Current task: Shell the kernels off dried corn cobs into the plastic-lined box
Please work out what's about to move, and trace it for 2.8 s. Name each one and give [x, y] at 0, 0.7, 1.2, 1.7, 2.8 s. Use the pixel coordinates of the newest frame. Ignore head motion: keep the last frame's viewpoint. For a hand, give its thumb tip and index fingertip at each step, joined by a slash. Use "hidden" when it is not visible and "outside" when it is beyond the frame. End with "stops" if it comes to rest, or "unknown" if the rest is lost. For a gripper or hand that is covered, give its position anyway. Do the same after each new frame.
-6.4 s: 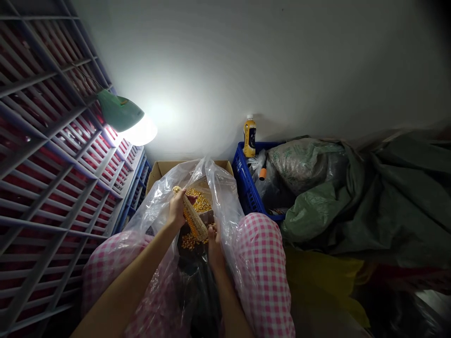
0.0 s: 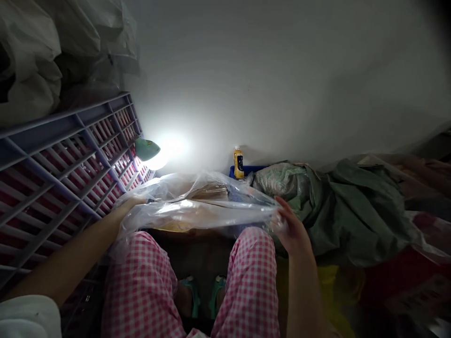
clear plastic liner bag: hidden [187, 241] [215, 243] stops

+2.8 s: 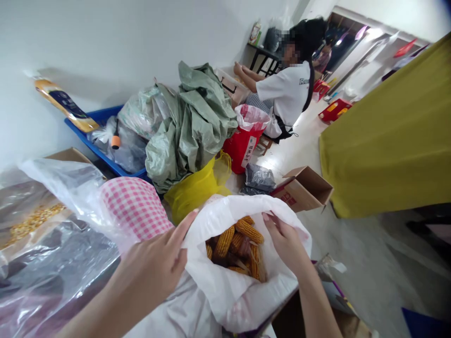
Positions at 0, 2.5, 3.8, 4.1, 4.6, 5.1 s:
white sack of corn cobs: [245, 258] [247, 248] [249, 258] stops
full yellow corn cob: hidden [222, 232] [238, 315] [246, 331] outside [281, 335]
left hand: [187, 249]/[196, 219] [197, 220]/[206, 210] outside/[236, 318] [224, 303]/[250, 278] [243, 307]/[251, 308] [242, 256]/[259, 244]
right hand: [264, 216]/[256, 211] [223, 237]/[227, 223] [224, 329]/[243, 260] [233, 332]/[264, 239] outside/[272, 239] outside/[299, 249]

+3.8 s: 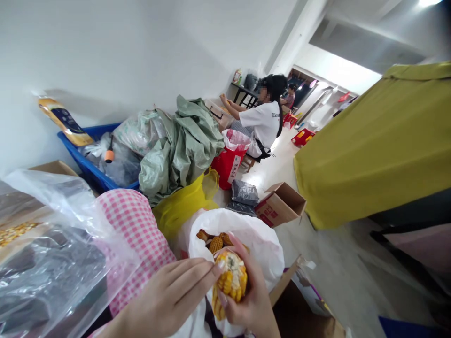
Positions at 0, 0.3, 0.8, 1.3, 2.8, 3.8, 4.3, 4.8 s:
full yellow corn cob: [229, 280] [235, 286] [234, 292] [259, 295] [132, 293] [88, 269] [31, 258] outside
left hand: [201, 290]/[228, 271] [219, 263]/[237, 250] [232, 265]/[238, 271] [231, 248]/[244, 239] [89, 325]/[137, 322] [43, 291]/[104, 298] [10, 269]/[62, 272] outside/[1, 260]
right hand: [218, 295]/[231, 240] [226, 293]/[246, 228] [227, 297]/[252, 228] [280, 292]/[272, 236] [190, 244]/[200, 271] unknown

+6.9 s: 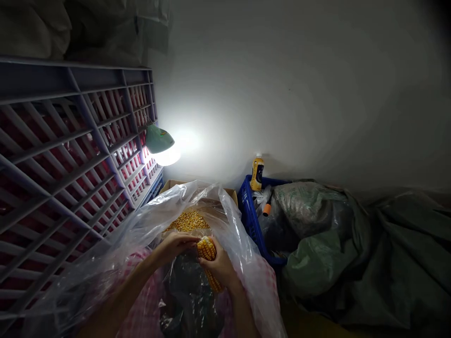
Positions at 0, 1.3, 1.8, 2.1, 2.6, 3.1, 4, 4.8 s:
full yellow corn cob: [210, 262] [209, 271] [210, 276] [210, 277] [212, 269] [208, 277] [210, 284] [211, 285]
left hand: [194, 244]/[200, 242] [198, 241]/[201, 243] [198, 248]/[204, 245] [197, 249]/[205, 247] [197, 241]/[204, 235] [200, 240]/[200, 244] [199, 251]/[204, 251] [203, 249]/[205, 254]
right hand: [198, 261]/[202, 241] [199, 261]/[202, 243] [201, 265]/[201, 247] [201, 264]/[201, 247] [211, 249]/[207, 245] [203, 260]/[201, 250] [208, 260]/[200, 254] [209, 260]/[199, 264]

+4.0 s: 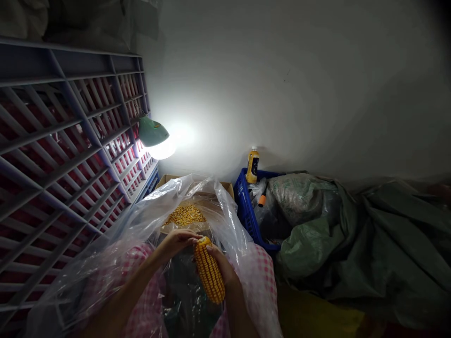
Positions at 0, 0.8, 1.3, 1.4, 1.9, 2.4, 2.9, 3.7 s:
full yellow corn cob: [209, 269] [210, 271] [210, 268] [205, 259] [207, 255] stops
left hand: [198, 240]/[202, 240] [201, 239]/[204, 243] [202, 251]/[210, 240] [202, 246]/[208, 236] [197, 239]/[201, 234] stops

